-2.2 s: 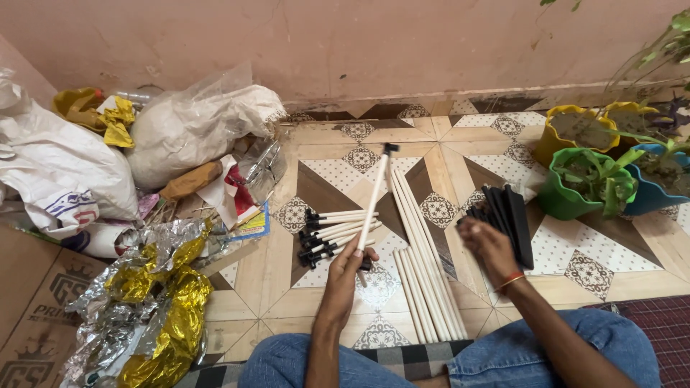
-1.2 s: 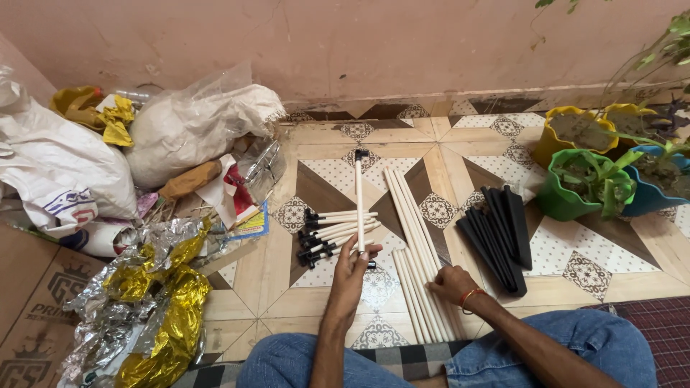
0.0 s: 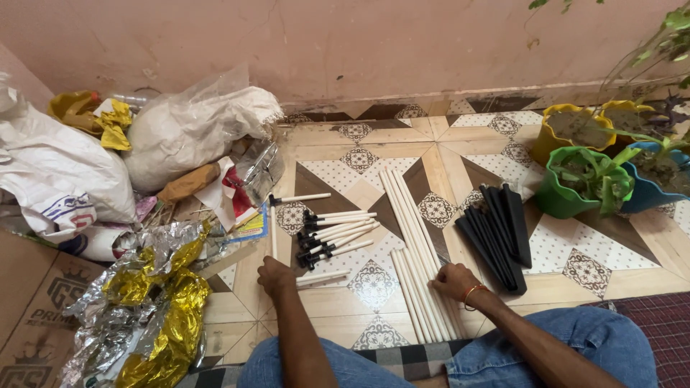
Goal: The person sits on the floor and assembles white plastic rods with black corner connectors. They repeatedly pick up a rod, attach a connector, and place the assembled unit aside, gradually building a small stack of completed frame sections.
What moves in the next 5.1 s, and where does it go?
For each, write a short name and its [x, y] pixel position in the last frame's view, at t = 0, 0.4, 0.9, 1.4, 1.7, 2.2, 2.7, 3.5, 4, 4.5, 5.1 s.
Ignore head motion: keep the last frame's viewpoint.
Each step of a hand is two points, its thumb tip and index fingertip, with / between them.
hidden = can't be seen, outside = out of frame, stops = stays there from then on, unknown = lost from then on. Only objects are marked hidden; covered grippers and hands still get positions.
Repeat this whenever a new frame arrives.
short white rod with black connector: hidden hidden [339, 226] [399, 250] [409, 238] [417, 231] [417, 232] [419, 224] [431, 241] [432, 244] [429, 248]
plain white rod: [406, 296] [406, 296] [406, 296] [406, 296] [406, 296] [406, 296] [406, 296] [391, 259] [383, 260] [381, 273] [376, 281]
left hand: [286, 269]/[273, 263] [295, 253]/[294, 239] [310, 241]/[308, 232] [374, 244]/[370, 237] [378, 246]/[366, 229] [413, 305]/[398, 256] [414, 311]/[401, 255] [404, 244]/[398, 236] [391, 245]/[390, 226] [402, 248]/[403, 238] [403, 246]/[403, 238]
right hand: [432, 285]/[440, 286] [435, 265]/[431, 263] [436, 261]/[432, 257] [428, 264]/[422, 251] [438, 252]/[430, 259] [441, 252]/[436, 259] [440, 254]/[434, 259] [440, 253]/[431, 255] [436, 266]/[431, 262] [440, 261]/[432, 263] [436, 261]/[425, 264]

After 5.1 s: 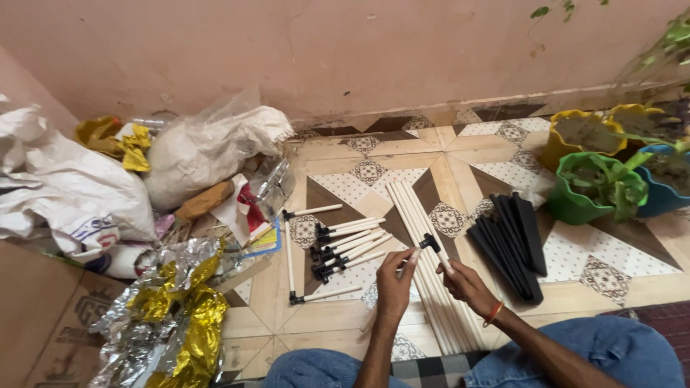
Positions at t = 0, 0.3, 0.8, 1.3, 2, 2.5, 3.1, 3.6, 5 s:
short white rod with black connector: [441, 257] [442, 259] [442, 263] [439, 276] [434, 293] [432, 296] [444, 271] [439, 273] [436, 278]
plain white rod: [389, 291] [390, 289] [376, 287] [374, 281] [369, 273] [369, 276] [429, 231] [418, 220] [418, 219]
short white rod with black connector: [360, 260] [360, 260] [360, 260] [360, 260] [360, 260] [360, 260] [361, 260] [362, 260] [387, 253]
left hand: [414, 256]/[414, 247] [413, 257]/[414, 249] [412, 263]/[411, 255] [429, 265]/[408, 275] [437, 277]/[408, 287] [439, 280]/[409, 289] [376, 251]/[361, 241] [366, 278]/[366, 263] [383, 240]/[383, 235]
right hand: [449, 270]/[438, 273] [448, 270]/[441, 275] [454, 267]/[441, 281] [449, 275]/[443, 292] [441, 293]/[433, 310] [439, 297]/[430, 313] [446, 276]/[437, 271] [442, 281]/[436, 272] [437, 285]/[431, 275]

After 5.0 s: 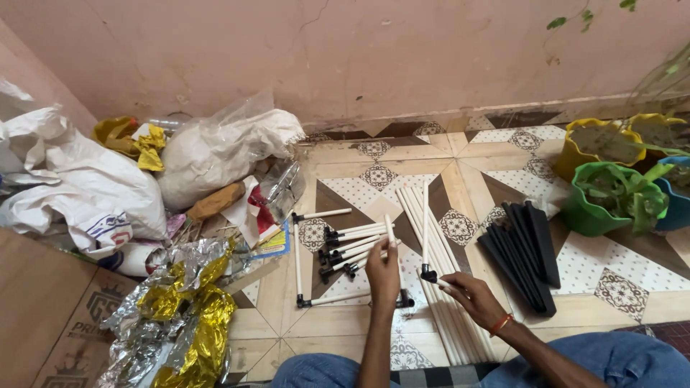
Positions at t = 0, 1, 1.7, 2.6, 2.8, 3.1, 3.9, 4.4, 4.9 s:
short white rod with black connector: [444, 285] [417, 279] [421, 268] [393, 269] [402, 265] [400, 271] [397, 298] hidden hidden
plain white rod: [426, 224] [413, 218] [407, 214] [404, 208] [417, 217] [437, 228] [449, 241] [436, 246] [432, 247]
short white rod with black connector: [395, 259] [429, 271] [458, 258] [474, 292] [453, 286] [475, 284] [484, 285] [497, 281] [495, 276]
left hand: [391, 246]/[391, 241] [424, 259]/[436, 263] [412, 263]/[388, 242] [412, 263]/[401, 240] [414, 263]/[405, 238] [407, 253]/[404, 242] [394, 251]/[399, 245] [376, 253]/[384, 251] [374, 253]/[381, 253]
right hand: [446, 291]/[440, 281] [444, 296]/[440, 283] [452, 292]/[446, 285] [469, 272]/[457, 256] [464, 271]/[451, 262] [478, 261]/[483, 237] [490, 248]/[480, 240] [508, 242]/[499, 230] [508, 240]/[499, 227]

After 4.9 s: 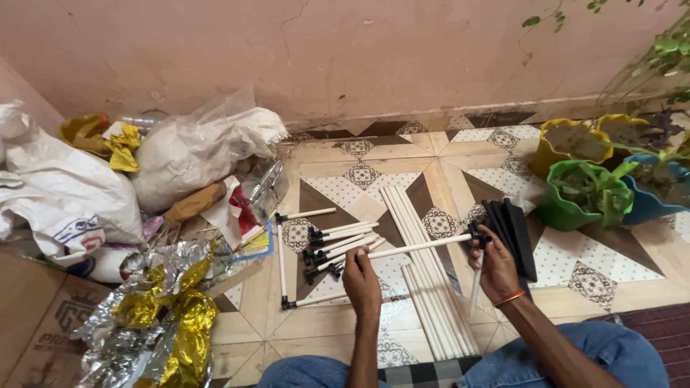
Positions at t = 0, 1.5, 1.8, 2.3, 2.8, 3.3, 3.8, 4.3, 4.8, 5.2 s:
plain white rod: [417, 247] [412, 248] [411, 250] [409, 250] [400, 251] [398, 253] [398, 251] [398, 250] [396, 241] [390, 240]
short white rod with black connector: [477, 276] [475, 280] [471, 281] [472, 279] [463, 282] [456, 282] [460, 281] [461, 281] [458, 279] [448, 273]
left hand: [360, 252]/[367, 252] [358, 251]/[363, 251] [356, 251]/[361, 250] [349, 254]/[352, 248] [342, 249]/[343, 249] [336, 252]/[335, 252] [337, 253]/[338, 252] [335, 251]/[339, 252] [335, 241]/[339, 240] [330, 237]/[332, 242]
right hand: [489, 241]/[481, 228] [482, 242]/[469, 230] [476, 243]/[464, 232] [475, 241]/[465, 229] [468, 250]/[460, 237] [464, 254]/[456, 240] [467, 251]/[456, 239] [468, 249]/[458, 237] [463, 241]/[453, 230] [457, 241]/[448, 228]

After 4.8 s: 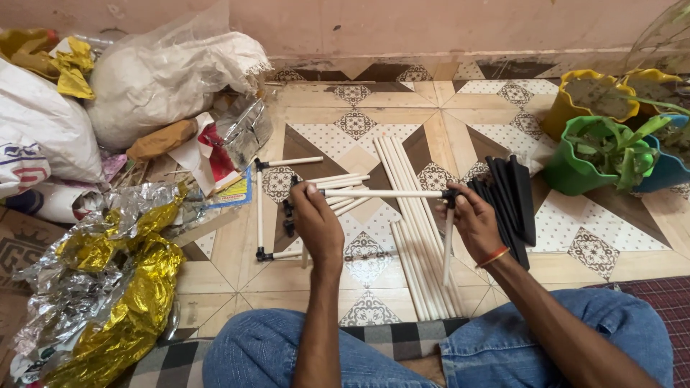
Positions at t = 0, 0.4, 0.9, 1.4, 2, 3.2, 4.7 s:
short white rod with black connector: [304, 237] [298, 238] [289, 239] [280, 240] hidden hidden hidden
plain white rod: [382, 194] [375, 193] [386, 191] [359, 196] [386, 199] [398, 197] [400, 197]
short white rod with black connector: [448, 240] [437, 233] [451, 232] [416, 238] [455, 236] [461, 232] [466, 236]
left hand: [310, 188]/[315, 189] [305, 185]/[308, 191] [315, 190]/[309, 178] [291, 193]/[284, 180] [308, 204]/[323, 205] [326, 199]/[339, 201] [327, 202]/[341, 204]
right hand: [459, 198]/[448, 186] [451, 197]/[443, 183] [467, 196]/[455, 182] [434, 209]/[427, 190] [460, 196]/[451, 184] [471, 197]/[461, 184] [481, 194]/[465, 178]

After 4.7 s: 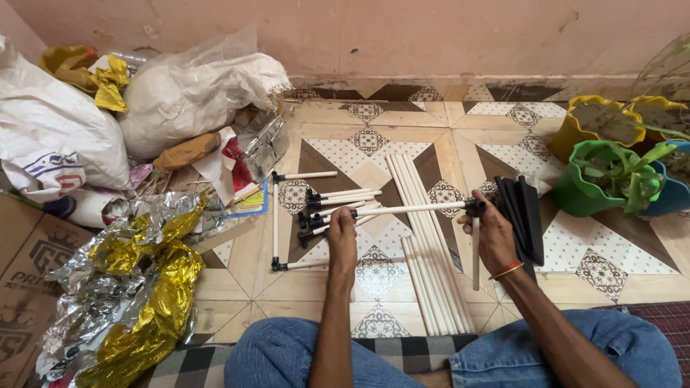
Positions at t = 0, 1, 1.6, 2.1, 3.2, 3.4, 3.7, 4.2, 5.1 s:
plain white rod: [411, 208] [286, 220] [289, 220] [284, 227] stops
short white rod with black connector: [475, 248] [310, 177] [321, 181] stops
plain white rod: hidden [423, 287] [423, 287] [423, 287] [426, 277] [420, 270] [420, 258] [435, 243] [422, 255]
short white rod with black connector: [363, 220] [363, 220] [363, 220] [363, 220] [363, 220] [363, 220] [360, 225] [384, 211] [368, 261]
left hand: [342, 211]/[355, 214] [282, 266]/[296, 263] [287, 237]/[295, 231] [302, 228]/[322, 217] [336, 258]/[331, 236] [333, 252]/[332, 237] [336, 243]/[334, 234] [347, 216]/[343, 209] [356, 213]/[356, 212]
right hand: [491, 208]/[475, 192] [511, 208]/[472, 205] [465, 223]/[454, 225] [440, 245]/[434, 242] [423, 273]/[433, 281] [421, 266]/[427, 274] [421, 258]/[423, 269] [437, 244]/[429, 250] [426, 255]/[415, 263]

